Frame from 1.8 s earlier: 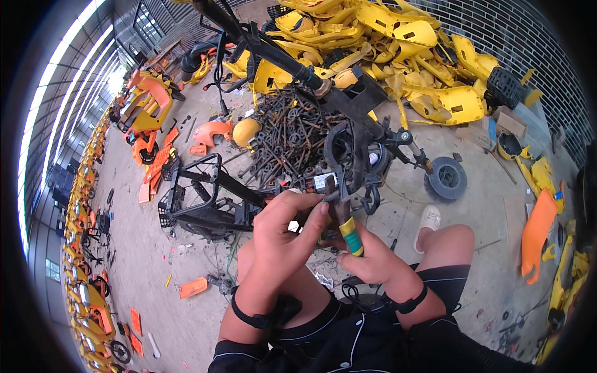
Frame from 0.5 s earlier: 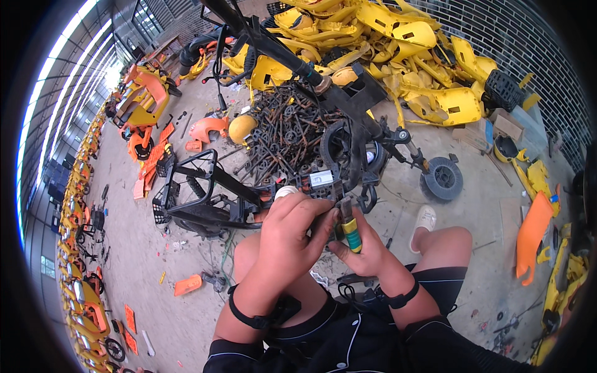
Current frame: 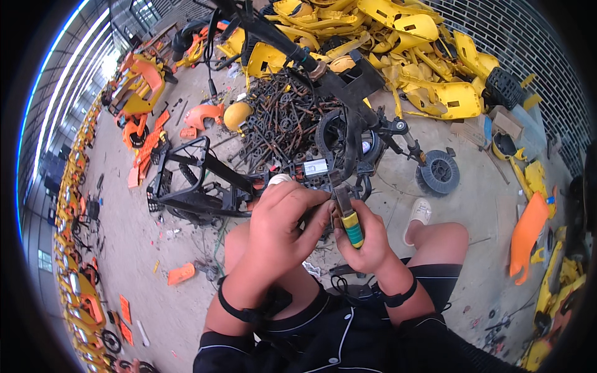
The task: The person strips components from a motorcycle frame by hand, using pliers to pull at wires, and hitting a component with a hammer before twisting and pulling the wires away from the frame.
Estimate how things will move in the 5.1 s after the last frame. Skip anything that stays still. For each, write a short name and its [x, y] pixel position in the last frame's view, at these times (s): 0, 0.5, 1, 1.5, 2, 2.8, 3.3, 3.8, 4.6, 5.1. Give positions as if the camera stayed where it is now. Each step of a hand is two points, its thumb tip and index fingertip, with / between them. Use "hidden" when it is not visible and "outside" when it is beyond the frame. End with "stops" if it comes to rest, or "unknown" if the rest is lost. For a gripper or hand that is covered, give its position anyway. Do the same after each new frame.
green and yellow pliers: [348, 217] [352, 211] [340, 216] [335, 220] [365, 181] [326, 210] [340, 209] [347, 216] [411, 179] [365, 205]
thin dark wire: [332, 200] [335, 198] [327, 201] [332, 192] [326, 192] [326, 190] [335, 199] [339, 201] [336, 202] [334, 212]
left hand: [325, 208]/[323, 199] [333, 205]/[330, 198] [322, 205]/[317, 202] [323, 196]/[321, 197] [316, 196]/[317, 183] [324, 199]/[321, 191] [325, 214]/[327, 198] [336, 211]/[333, 197] [324, 202]/[321, 194] [328, 216]/[326, 208]
right hand: [337, 233]/[336, 209] [346, 225]/[346, 192] [343, 229]/[334, 204] [325, 241]/[320, 219] [359, 217]/[355, 180] [351, 227]/[342, 177] [367, 217]/[365, 172] [336, 222]/[345, 199] [394, 186]/[398, 175] [355, 226]/[350, 191]

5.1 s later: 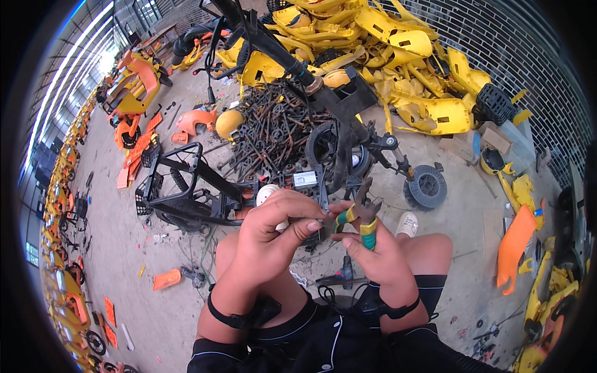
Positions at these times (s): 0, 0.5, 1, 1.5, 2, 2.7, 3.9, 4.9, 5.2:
green and yellow pliers: [360, 218] [345, 234] [358, 208] [321, 236] [307, 192] [322, 185] stops
thin dark wire: [326, 224] [329, 214] [326, 214] [283, 195] [253, 216] [282, 221] [296, 211] [329, 179] [377, 157]
metal hammer: [353, 281] [353, 281] [353, 281] [353, 281] [353, 281] [353, 281] [363, 256] [421, 186] [416, 178]
left hand: [320, 227]/[318, 220] [323, 231]/[318, 219] [317, 216]/[313, 207] [283, 204]/[274, 195] [259, 222]/[247, 211] [235, 215]/[220, 210] [251, 206]/[245, 199] [322, 179]/[326, 167] [374, 158]/[371, 159]
right hand: [344, 238]/[341, 204] [338, 242]/[340, 198] [369, 227]/[352, 190] [327, 243]/[321, 239] [310, 209]/[321, 198] [353, 280]/[355, 282] [338, 281]/[337, 283] [407, 203]/[416, 188] [397, 183]/[396, 190]

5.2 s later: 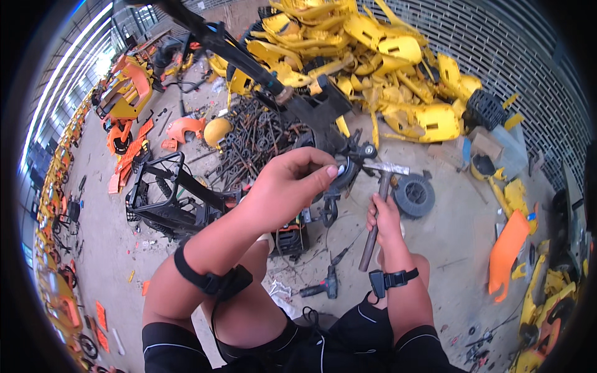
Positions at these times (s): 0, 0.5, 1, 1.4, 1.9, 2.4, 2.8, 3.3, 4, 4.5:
thin dark wire: [340, 170] [397, 122] [358, 184] [335, 193] [325, 161] [328, 185] [328, 193] stops
metal hammer: [383, 191] [388, 170] [388, 166] [349, 168] [337, 164] [333, 153] [317, 154] [316, 165] stops
left hand: [335, 171]/[335, 172] [386, 125]/[381, 125] [357, 175]/[362, 167] [327, 195]/[325, 192] [320, 162]/[317, 161] [323, 188]/[322, 185] [321, 196]/[320, 193] stops
right hand: [375, 194]/[374, 201] [385, 184]/[388, 180] [381, 178]/[387, 172] [361, 195]/[368, 186] [356, 193]/[362, 186] [353, 192]/[359, 185] [344, 201]/[350, 195] stops

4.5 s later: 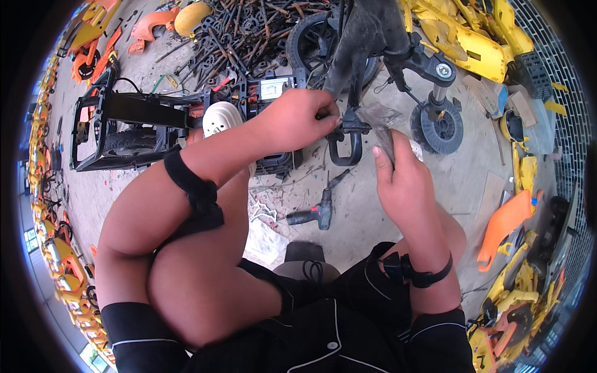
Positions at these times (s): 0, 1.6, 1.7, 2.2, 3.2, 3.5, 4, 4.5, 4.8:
metal hammer: [382, 132] [381, 135] [381, 135] [405, 139] [406, 138] [403, 139] [413, 141] [400, 137] [387, 133]
right hand: [376, 151]/[389, 132] [374, 152]/[389, 137] [374, 152]/[388, 139] [380, 152]/[394, 142] [385, 152]/[397, 144] [381, 152]/[395, 144] [384, 153]/[398, 140] [380, 150]/[393, 141] [378, 150]/[392, 139]

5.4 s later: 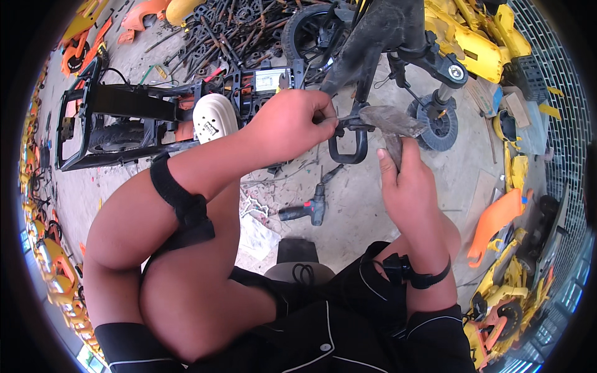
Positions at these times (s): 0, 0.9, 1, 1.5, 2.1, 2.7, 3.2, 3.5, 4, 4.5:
thin dark wire: [348, 118] [352, 117] [352, 117] [356, 117] [362, 118] [352, 120] [355, 118] [355, 119] [357, 117] [351, 118]
metal hammer: [392, 134] [394, 131] [409, 136] [412, 136] [408, 137] [404, 138] [394, 133] stops
left hand: [331, 129]/[327, 125] [339, 124]/[332, 120] [338, 123]/[332, 118] [341, 124]/[334, 119] [345, 124]/[338, 119] [334, 128]/[329, 123] [340, 126]/[331, 123] [342, 125]/[337, 119] [342, 123]/[337, 118] [335, 126]/[330, 121]

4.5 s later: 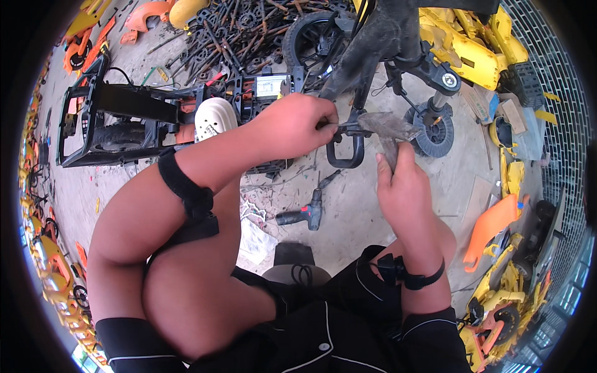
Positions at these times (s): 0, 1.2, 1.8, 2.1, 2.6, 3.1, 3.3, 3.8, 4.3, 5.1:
metal hammer: [388, 139] [390, 139] [393, 139] [383, 139] [387, 139] [415, 146] [389, 141] [385, 139] [391, 144] [420, 149]

